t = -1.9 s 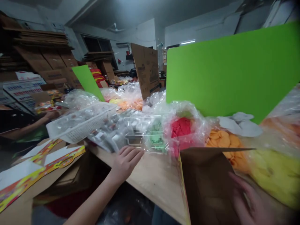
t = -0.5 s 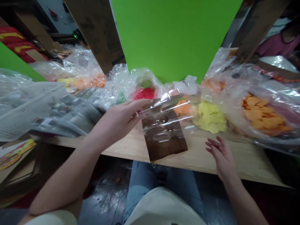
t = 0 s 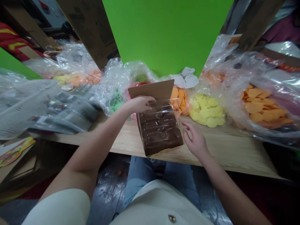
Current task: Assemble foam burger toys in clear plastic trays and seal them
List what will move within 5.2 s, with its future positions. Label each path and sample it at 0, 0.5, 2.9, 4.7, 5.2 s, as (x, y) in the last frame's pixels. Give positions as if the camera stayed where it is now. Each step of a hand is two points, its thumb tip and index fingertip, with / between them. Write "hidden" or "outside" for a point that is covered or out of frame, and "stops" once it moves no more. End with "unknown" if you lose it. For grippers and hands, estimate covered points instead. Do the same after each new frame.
cardboard display box with burger print: (158, 125) (158, 125) hidden (80, 77) (80, 75)
left hand: (151, 108)/(154, 101) (150, 116)/(150, 117) unknown
right hand: (184, 132)/(182, 123) (179, 127)/(178, 117) unknown

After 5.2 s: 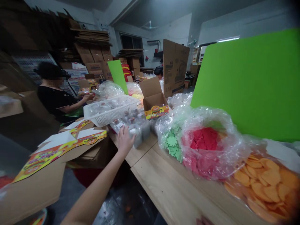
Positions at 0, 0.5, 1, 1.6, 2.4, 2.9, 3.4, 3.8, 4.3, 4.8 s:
stack of clear clamshell trays: (137, 133) (139, 132) (141, 129) (163, 171) outside (225, 222) (225, 222) (227, 221) (228, 223) (219, 218)
left hand: (135, 133)/(130, 125) (137, 136)/(134, 132) (137, 136)/(134, 133) (161, 191)/(161, 179) outside outside unknown

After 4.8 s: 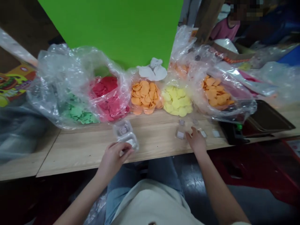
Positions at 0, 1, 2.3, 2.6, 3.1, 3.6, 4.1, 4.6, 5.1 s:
stack of clear clamshell trays: (126, 136) (123, 136) (118, 129) (120, 135) (117, 136) (118, 135) (119, 138) (118, 138) (127, 132)
clear clamshell tray: (181, 130) (189, 130) stops
clear clamshell tray: hidden hidden (132, 123) (147, 127) (147, 129) hidden hidden hidden hidden
clear clamshell tray: hidden hidden hidden hidden hidden hidden (77, 150) (61, 152) (61, 152)
clear clamshell tray: hidden hidden hidden hidden hidden (74, 138) (48, 149) (45, 146) (45, 146)
left hand: (130, 151)/(129, 148) (122, 156)/(119, 158) (132, 138)/(133, 137) (149, 143)/(151, 137) (113, 154)/(114, 154) (71, 157)/(75, 155) (39, 171)/(49, 165) (117, 160)/(120, 150) (105, 151)/(107, 145)
right hand: (188, 133)/(192, 128) (139, 138)/(137, 136) (163, 133)/(163, 130) (160, 138)/(161, 130) (140, 139)/(141, 131) (119, 138)/(121, 134) (80, 151)/(87, 146) (127, 143)/(132, 138) (135, 135)/(138, 136)

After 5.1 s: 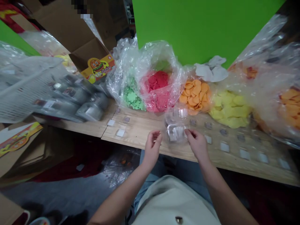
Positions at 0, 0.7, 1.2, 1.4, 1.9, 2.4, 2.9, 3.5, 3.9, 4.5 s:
stack of clear clamshell trays: (176, 126) (176, 126) (167, 131) (167, 131) (167, 131) (174, 129) (179, 131) (173, 129) (180, 127) (170, 130)
clear clamshell tray: hidden hidden hidden hidden hidden (186, 137) (203, 133) (190, 128) (186, 128) (181, 126)
clear clamshell tray: hidden hidden (152, 126) (137, 130) (136, 124) (136, 128) stops
left hand: (161, 137)/(159, 132) (173, 131)/(174, 124) (150, 124)/(152, 124) (137, 128)/(134, 125) (138, 137)/(138, 130) (169, 150)/(174, 141) (174, 145)/(174, 143) (170, 141)/(169, 141) (182, 148)/(182, 144) (156, 149)/(159, 146)

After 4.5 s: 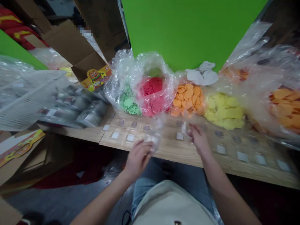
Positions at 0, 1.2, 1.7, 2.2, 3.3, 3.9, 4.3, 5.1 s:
stack of clear clamshell trays: (154, 133) (107, 129) (8, 113) (61, 113) hidden hidden hidden hidden
clear clamshell tray: (195, 131) (195, 131) (195, 131) (195, 131) (195, 131) (193, 133) (188, 140) (188, 140)
clear clamshell tray: (187, 125) (160, 133) stops
left hand: (148, 152)/(151, 150) (106, 143)/(103, 139) (43, 122)/(47, 119) (81, 122)/(84, 117) (163, 154)/(164, 143) (196, 161)/(202, 144) (203, 124)/(205, 116) (212, 164)/(211, 151)
right hand: (188, 127)/(186, 126) (187, 140)/(191, 132) unknown

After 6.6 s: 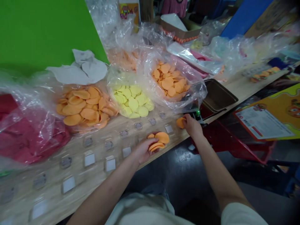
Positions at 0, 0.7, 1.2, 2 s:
handful of orange foam buns: (158, 141) (150, 140) (147, 148) (142, 139)
left hand: (159, 140)/(159, 134) (152, 143)/(148, 129) (150, 148)/(146, 137) (143, 144)/(145, 132)
right hand: (184, 120)/(183, 118) (170, 126)/(170, 123) (153, 141)/(153, 139) (155, 135)/(154, 132)

